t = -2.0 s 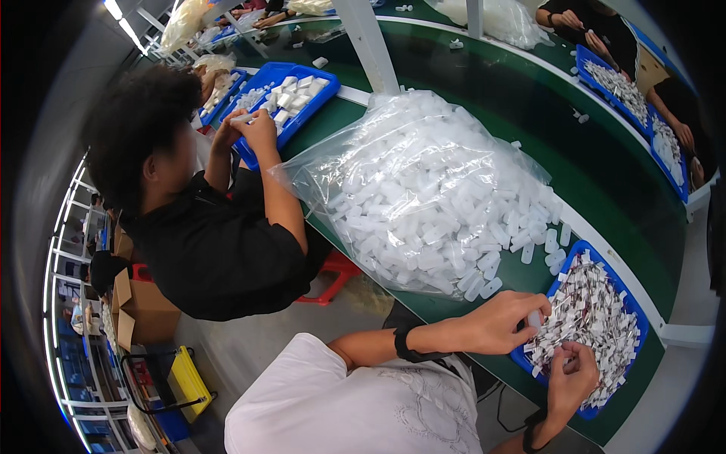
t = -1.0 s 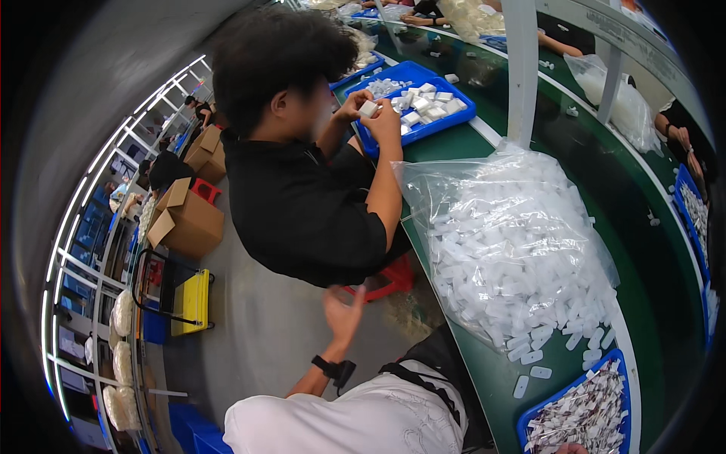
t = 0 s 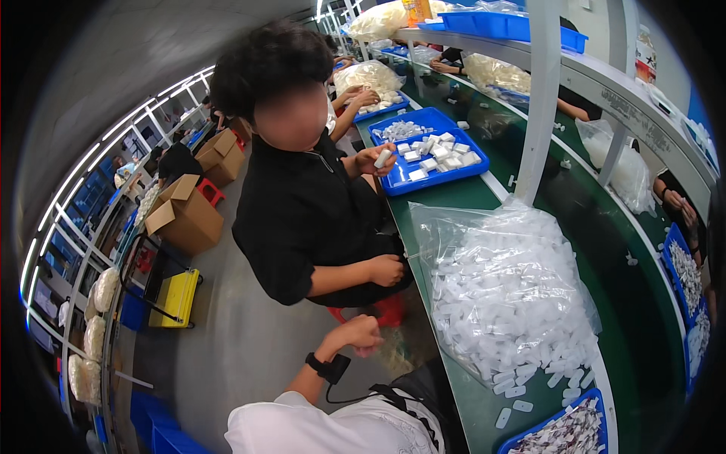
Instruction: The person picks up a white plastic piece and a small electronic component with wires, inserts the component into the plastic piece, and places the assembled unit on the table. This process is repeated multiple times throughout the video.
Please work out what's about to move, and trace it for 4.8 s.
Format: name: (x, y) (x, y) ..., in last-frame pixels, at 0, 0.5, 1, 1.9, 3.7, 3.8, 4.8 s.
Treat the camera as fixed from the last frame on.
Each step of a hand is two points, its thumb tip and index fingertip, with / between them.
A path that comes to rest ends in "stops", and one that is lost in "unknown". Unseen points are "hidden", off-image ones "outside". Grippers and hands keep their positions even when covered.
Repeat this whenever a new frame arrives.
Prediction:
left hand: (384, 342)/(374, 349) (331, 218)/(313, 201) (193, 220)/(187, 211) (424, 378)/(425, 372) (402, 297)/(377, 313) (412, 305)/(390, 320) (504, 309)/(487, 314)
right hand: outside outside outside outside (355, 261)/(354, 250) (355, 261)/(354, 250) (374, 318)/(372, 302)

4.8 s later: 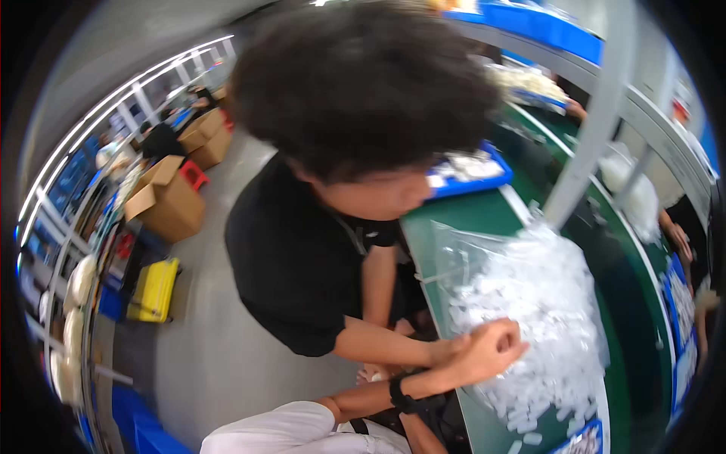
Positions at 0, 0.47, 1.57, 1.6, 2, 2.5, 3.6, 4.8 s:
translucent white plastic piece: (515, 447) (515, 447) (517, 447) (519, 446) (524, 444) (537, 448) hidden (545, 449)
left hand: (527, 346)/(508, 350) (490, 392)/(491, 394) (506, 450)/(519, 447) (508, 450)/(522, 446) (514, 450)/(528, 441) (533, 452)/(539, 442) outside (545, 448)/(552, 440)
right hand: (373, 338)/(371, 319) (412, 383)/(413, 376) outside outside outside outside outside outside

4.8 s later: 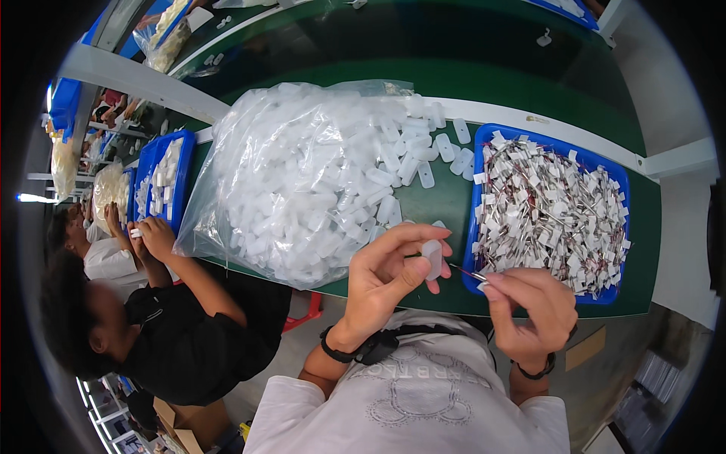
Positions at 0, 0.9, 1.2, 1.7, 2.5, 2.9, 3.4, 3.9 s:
translucent white plastic piece: (431, 259) (411, 252) (431, 256) (442, 253) (448, 271) (466, 282) (464, 279) (455, 273)
small white component with wires: (479, 280) (484, 285) (495, 270) (477, 277) (465, 279) (480, 288) (479, 295) (476, 286)
left hand: (429, 258)/(440, 230) (427, 263)/(416, 236) (446, 263)/(439, 233) (439, 264)/(446, 229) (449, 283)/(452, 248) (468, 302)/(463, 264) (467, 301)/(468, 264) (456, 284)/(457, 256)
right hand: (491, 284)/(496, 276) (492, 287)/(499, 279) (502, 271)/(510, 262) (487, 276)/(492, 268) (475, 281)/(481, 273) (479, 292)/(485, 283) (482, 297)/(487, 276) (488, 287)/(484, 274)

